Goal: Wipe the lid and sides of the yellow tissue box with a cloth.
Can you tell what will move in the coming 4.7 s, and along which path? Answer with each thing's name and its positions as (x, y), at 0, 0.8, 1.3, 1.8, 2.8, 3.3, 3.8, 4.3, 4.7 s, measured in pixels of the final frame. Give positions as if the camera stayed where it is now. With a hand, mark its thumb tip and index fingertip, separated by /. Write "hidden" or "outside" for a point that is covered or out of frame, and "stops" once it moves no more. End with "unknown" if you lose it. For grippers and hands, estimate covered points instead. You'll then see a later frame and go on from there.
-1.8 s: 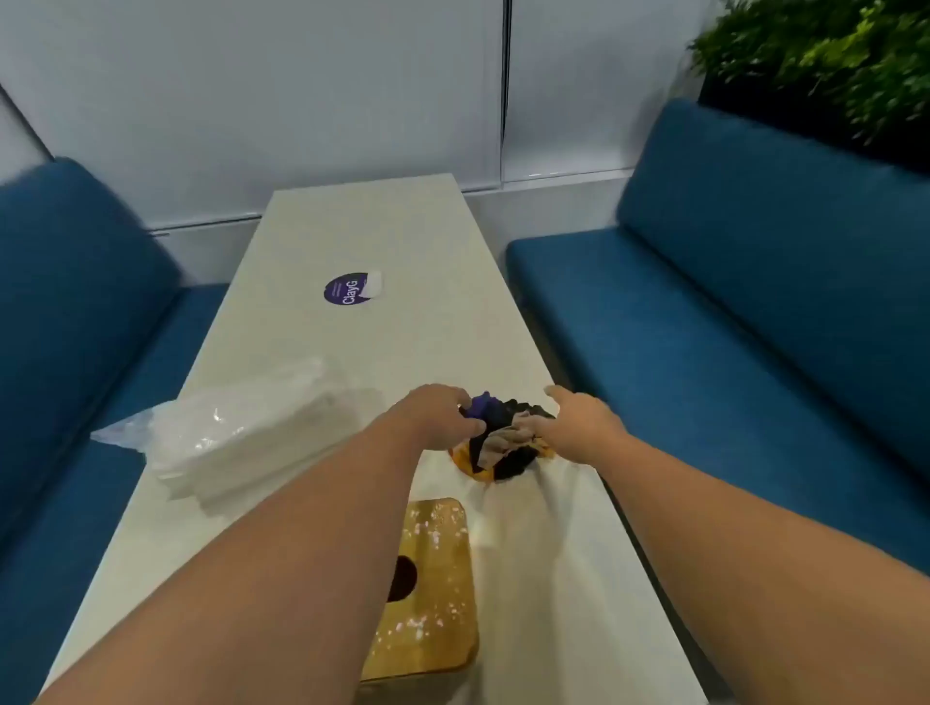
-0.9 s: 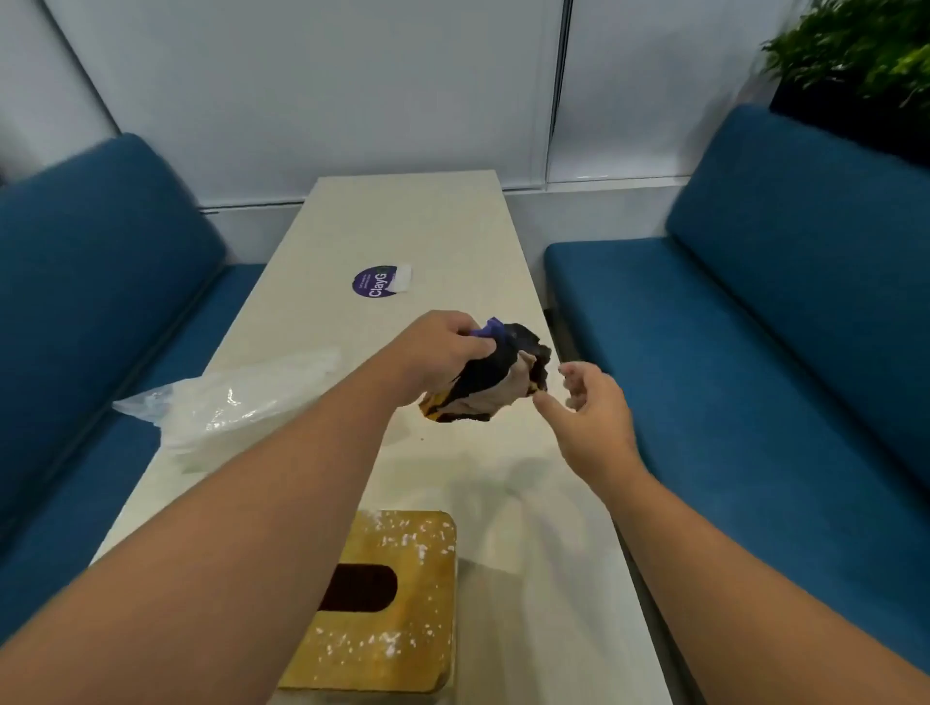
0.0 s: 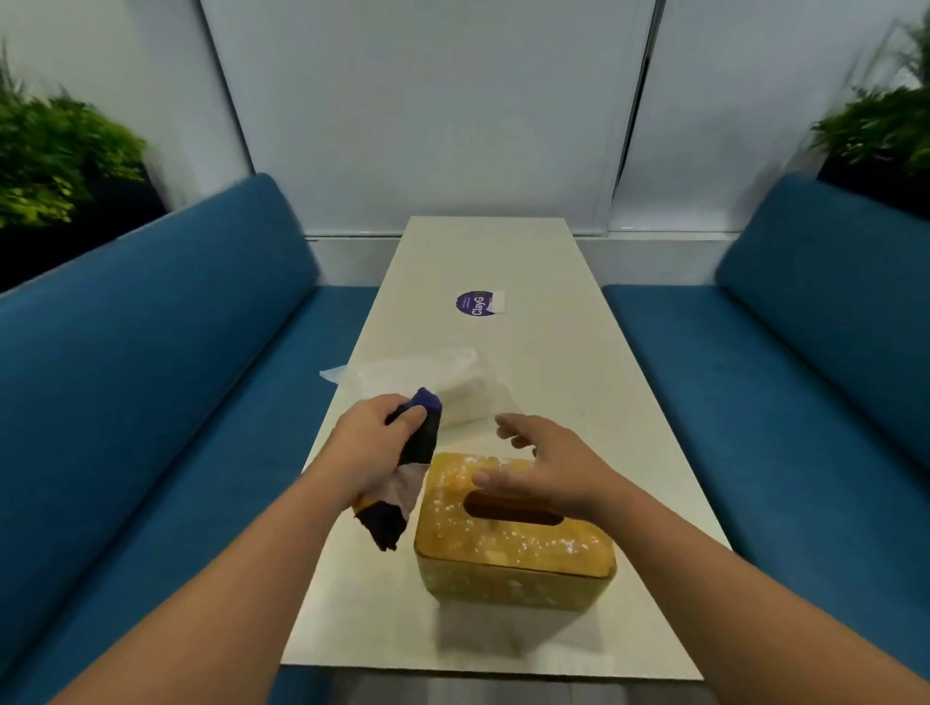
multicolored cloth: (400, 468) (403, 477) (463, 462) (435, 460) (458, 467) (437, 497) (423, 483) (423, 505) (432, 512)
left hand: (421, 403)/(425, 407) (450, 434)/(443, 438) (486, 447)/(472, 449) (453, 447)/(442, 446) (468, 455)/(470, 448) (447, 484)/(451, 482) (432, 460)/(440, 457) (431, 484)/(442, 481) (433, 490)/(442, 490)
right hand: (470, 469)/(486, 416) (515, 579)/(515, 453) (512, 580)/(511, 467) stops

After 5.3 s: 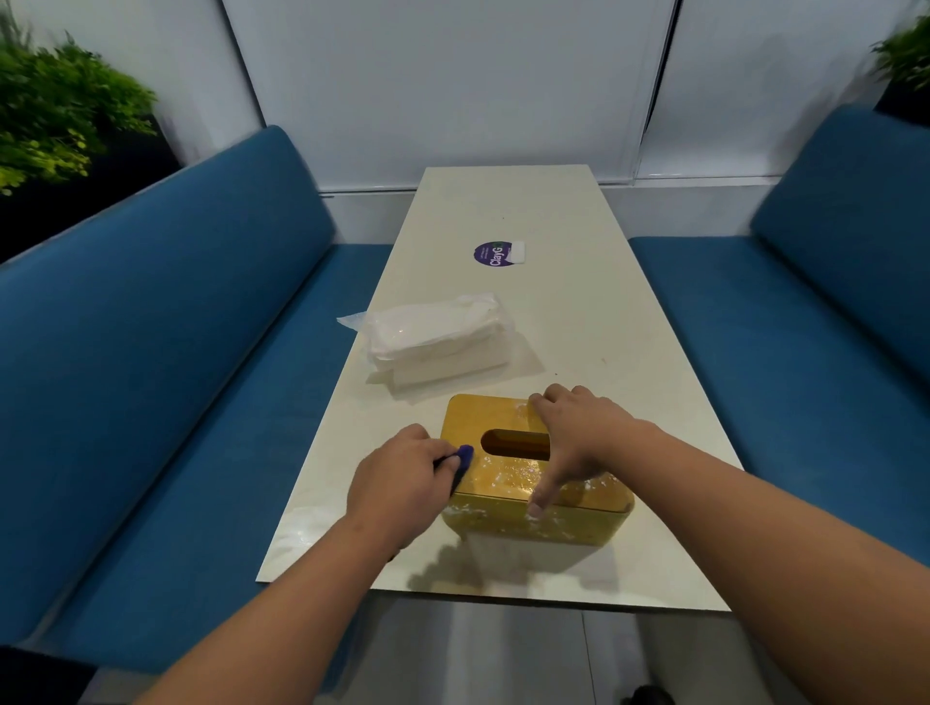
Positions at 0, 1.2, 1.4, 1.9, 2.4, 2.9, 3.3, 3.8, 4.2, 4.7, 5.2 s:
multicolored cloth: (458, 464) (476, 454) (509, 472) (469, 479) (538, 464) (506, 455) (524, 469) (563, 482) (559, 474) (512, 457) (463, 435)
left hand: (454, 446)/(456, 451) (472, 452)/(472, 447) (503, 470)/(505, 463) (466, 471)/(472, 463) (540, 460)/(535, 452) (505, 447)/(497, 454) (527, 466)/(527, 458) (567, 476)/(560, 475) (565, 468)/(556, 469) (513, 449)/(507, 458) (463, 421)/(455, 440)
right hand: (528, 516)/(526, 402) (528, 512)/(529, 397) (527, 512)/(529, 398) (539, 511)/(536, 392) (564, 521)/(556, 398) stops

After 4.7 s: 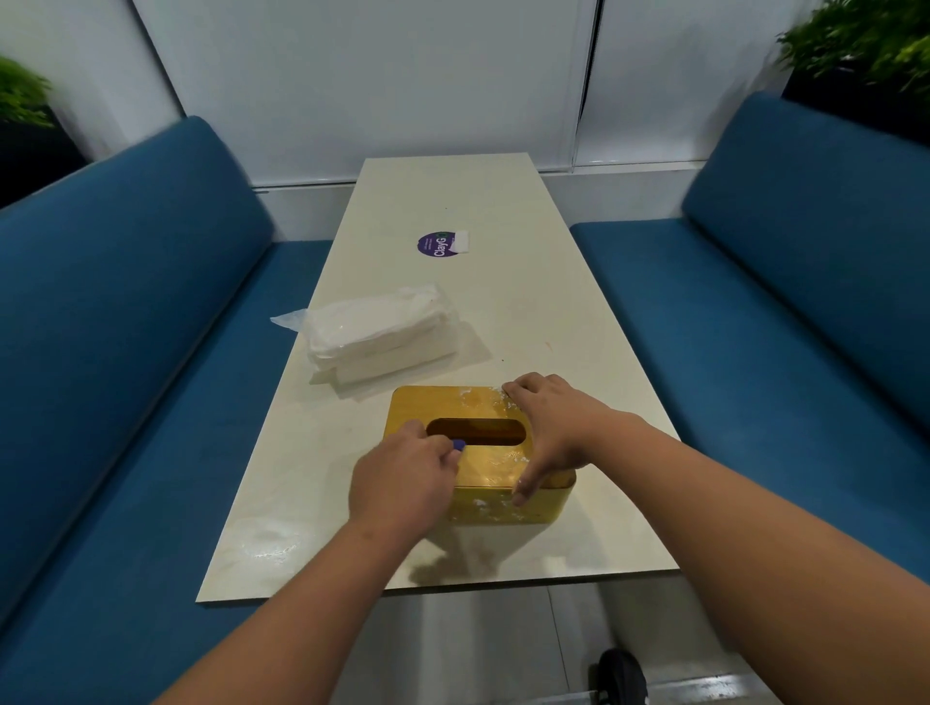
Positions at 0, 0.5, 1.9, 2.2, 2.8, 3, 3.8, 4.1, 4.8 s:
multicolored cloth: (456, 445) (407, 428) (488, 396) (438, 382) (413, 432) (413, 471) (463, 452) (536, 458) (543, 454)
left hand: (456, 437)/(452, 447) (405, 414)/(400, 433) (482, 388)/(475, 404) (436, 374)/(432, 389) (412, 424)/(417, 421) (411, 465)/(418, 460) (461, 440)/(458, 453) (536, 446)/(527, 449) (543, 444)/(537, 447)
right hand: (511, 501)/(499, 382) (511, 502)/(498, 382) (512, 501)/(500, 381) (512, 501)/(499, 381) (511, 501)/(498, 382) (511, 503)/(497, 382) (543, 498)/(529, 373) stops

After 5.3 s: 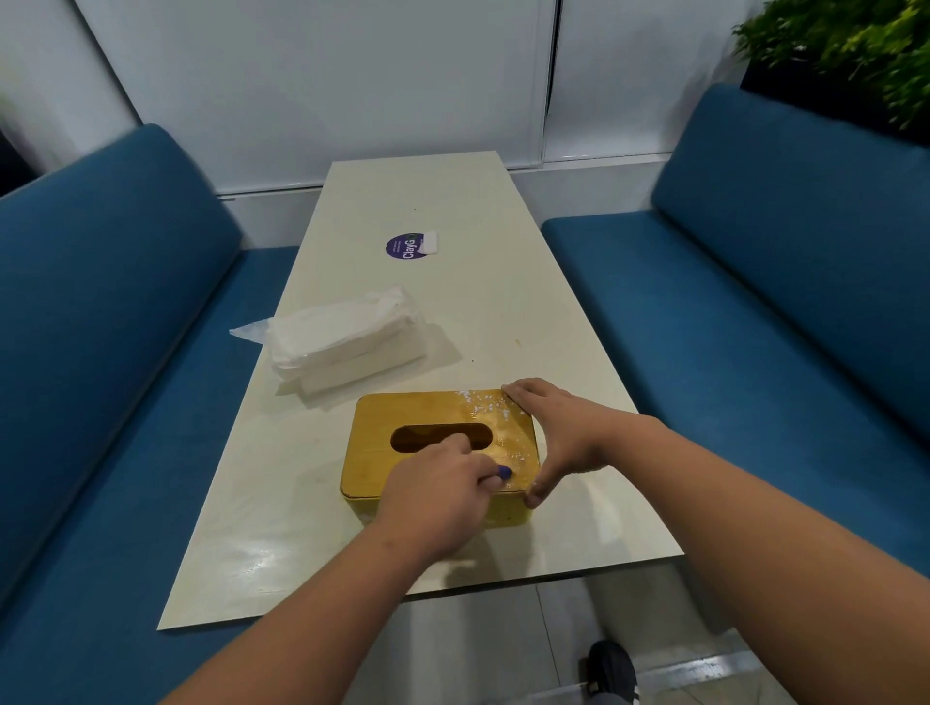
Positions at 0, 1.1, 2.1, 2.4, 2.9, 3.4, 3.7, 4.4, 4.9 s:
multicolored cloth: (501, 474) (504, 476) (506, 479) (509, 478) (532, 480) (527, 437) (526, 445) (535, 472) (503, 458)
left hand: (501, 463)/(501, 456) (506, 468)/(510, 459) (507, 470)/(514, 460) (510, 469)/(517, 459) (532, 472)/(536, 466) (529, 431)/(527, 433) (527, 434)/(530, 436) (538, 463)/(548, 458) (507, 450)/(513, 442)
right hand: (523, 503)/(501, 383) (523, 504)/(504, 379) (530, 417)/(538, 394) (533, 428)/(516, 422) (534, 429)/(525, 413) stops

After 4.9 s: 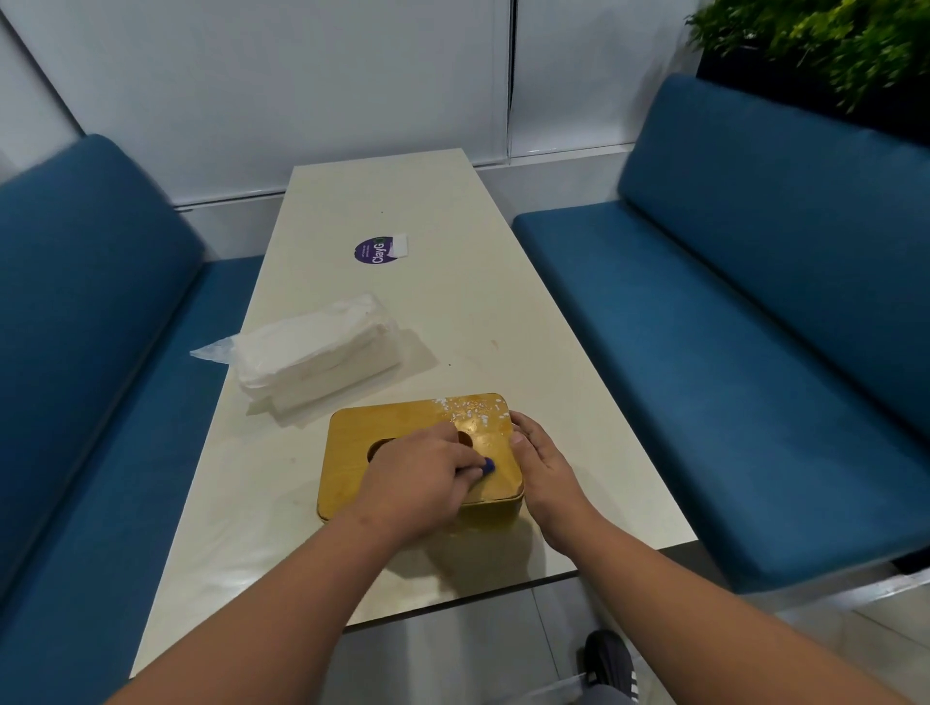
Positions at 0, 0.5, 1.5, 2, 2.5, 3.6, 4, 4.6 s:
multicolored cloth: (484, 467) (383, 450) (460, 396) (453, 394) (467, 399) (504, 392) (500, 396) (506, 404)
left hand: (487, 458)/(494, 449) (410, 387)/(417, 391) (453, 388)/(453, 396) (447, 385)/(445, 399) (460, 389)/(461, 403) (498, 389)/(503, 389) (496, 393)/(501, 390) (499, 393)/(505, 397)
right hand: (512, 432)/(500, 414) (477, 439)/(507, 388) (454, 478)/(498, 385) (455, 478)/(499, 385) (454, 478)/(500, 385) (455, 476)/(490, 405) (457, 478)/(487, 415) (457, 474)/(484, 405)

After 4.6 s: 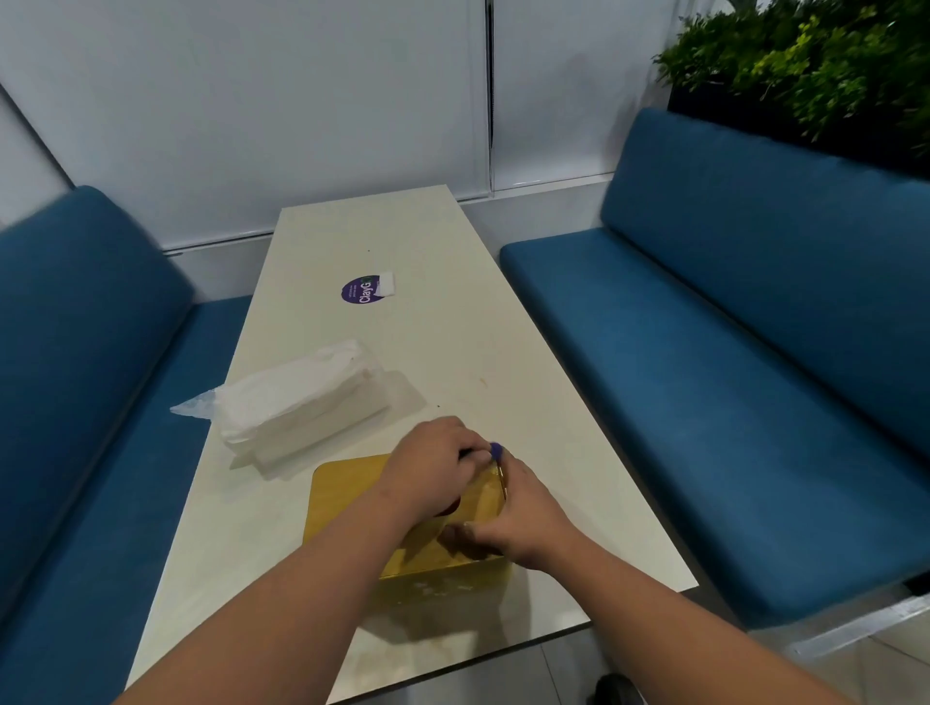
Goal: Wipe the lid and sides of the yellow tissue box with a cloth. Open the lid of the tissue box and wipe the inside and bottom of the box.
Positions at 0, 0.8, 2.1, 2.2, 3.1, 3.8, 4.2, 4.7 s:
multicolored cloth: (493, 452) (496, 462) (464, 467) (455, 465) (441, 448) (365, 437) (246, 581) (282, 619)
left hand: (485, 441)/(492, 444) (488, 450)/(497, 452) (447, 539)/(415, 448) (449, 549)/(415, 447) (449, 551)/(413, 446) (338, 379)/(383, 387) (222, 538)/(227, 528) (289, 536)/(280, 551)
right hand: (444, 530)/(471, 453) (445, 530)/(472, 460) (448, 464)/(444, 422) (440, 473)/(437, 436) (434, 447)/(434, 432) (338, 417)/(352, 361) (367, 593)/(363, 502) (369, 584)/(363, 508)

